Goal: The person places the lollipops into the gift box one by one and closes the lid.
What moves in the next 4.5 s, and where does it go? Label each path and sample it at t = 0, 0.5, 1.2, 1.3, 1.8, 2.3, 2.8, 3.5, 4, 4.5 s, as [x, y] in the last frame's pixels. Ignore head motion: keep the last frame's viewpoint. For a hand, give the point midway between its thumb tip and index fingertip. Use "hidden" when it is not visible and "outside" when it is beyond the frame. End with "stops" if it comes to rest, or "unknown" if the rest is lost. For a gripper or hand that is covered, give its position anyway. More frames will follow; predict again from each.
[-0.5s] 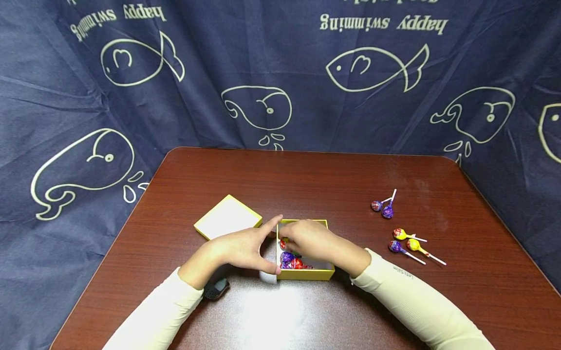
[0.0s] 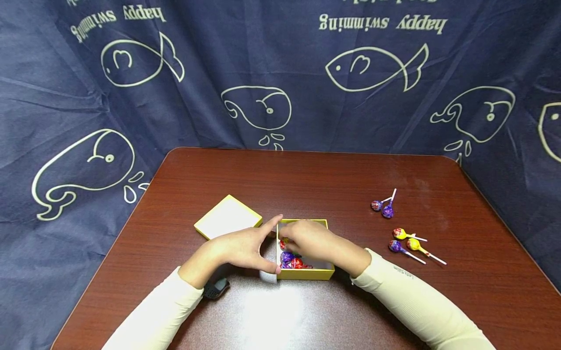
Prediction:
purple lollipop: [387, 211] [387, 211] [387, 211] [387, 211] [387, 211] [386, 212] [387, 210] [388, 211] [382, 208] [360, 207]
right hand: [292, 248] [293, 247] [319, 219] [328, 213] [372, 202] [388, 207] [391, 212] [392, 214] [384, 211] [364, 212]

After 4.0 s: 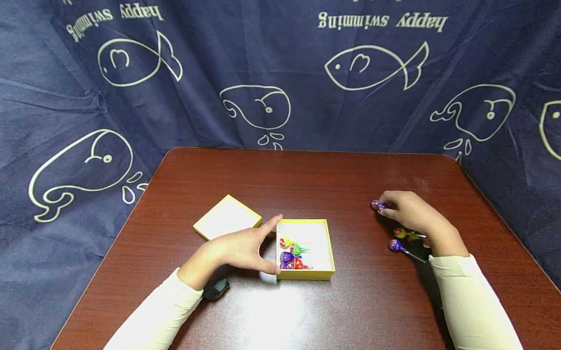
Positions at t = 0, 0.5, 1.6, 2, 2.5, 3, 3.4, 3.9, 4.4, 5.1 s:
purple lollipop: [382, 207] [361, 207] [311, 219] [299, 226] [293, 235] stops
right hand: [384, 211] [364, 211] [313, 227] [304, 234] [300, 241] stops

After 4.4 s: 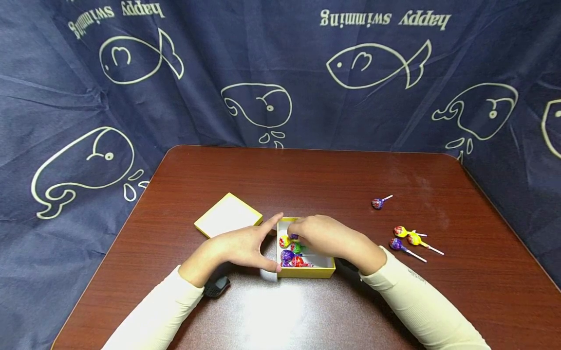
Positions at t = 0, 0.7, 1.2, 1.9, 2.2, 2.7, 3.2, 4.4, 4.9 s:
purple and red lollipop: [377, 203] [377, 203] [377, 203] [377, 203] [377, 203] [377, 203] [377, 203] [367, 203] [357, 203]
right hand: [303, 241] [304, 241] [300, 242] [317, 221] [344, 205] [377, 198] [383, 205] [373, 204] [362, 204]

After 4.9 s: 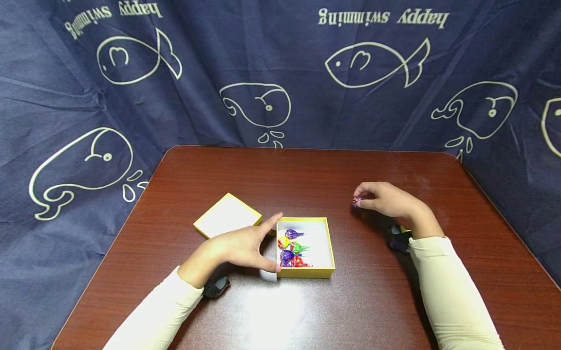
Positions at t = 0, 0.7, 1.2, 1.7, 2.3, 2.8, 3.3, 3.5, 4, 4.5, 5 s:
purple and red lollipop: [357, 202] [336, 211] [313, 228] [295, 247] [288, 257] stops
right hand: [362, 203] [340, 214] [318, 231] [302, 249] [297, 259] [297, 262] [301, 256] [311, 246] [347, 227] [385, 232] [398, 245]

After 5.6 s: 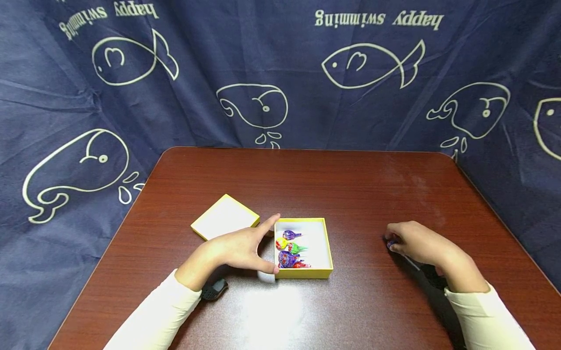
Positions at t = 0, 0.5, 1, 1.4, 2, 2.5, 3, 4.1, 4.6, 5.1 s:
purple and red lollipop: [391, 243] [383, 238] [365, 233] [345, 231] [315, 235] [299, 241] [291, 247] stops
right hand: [394, 247] [387, 242] [369, 236] [349, 235] [319, 239] [303, 245] [296, 250] [293, 250] [310, 240] [359, 221]

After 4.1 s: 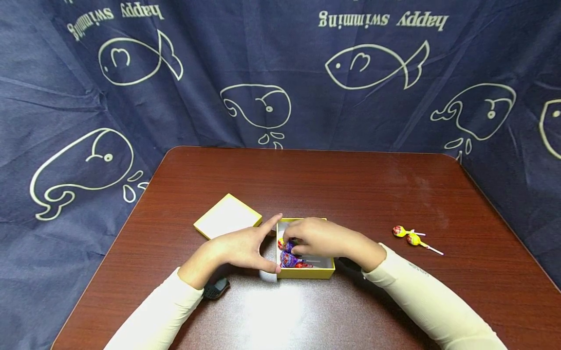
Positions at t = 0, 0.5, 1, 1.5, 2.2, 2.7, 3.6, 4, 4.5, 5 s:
yellow lollipop: [399, 231] [399, 231] [399, 231] [399, 231] [398, 231] [398, 230] [377, 226] [360, 226] [343, 225] [329, 225]
right hand: [295, 250] [312, 241] [361, 221] [389, 221] [399, 229] [398, 232] [378, 230] [363, 230] [345, 230] [331, 230]

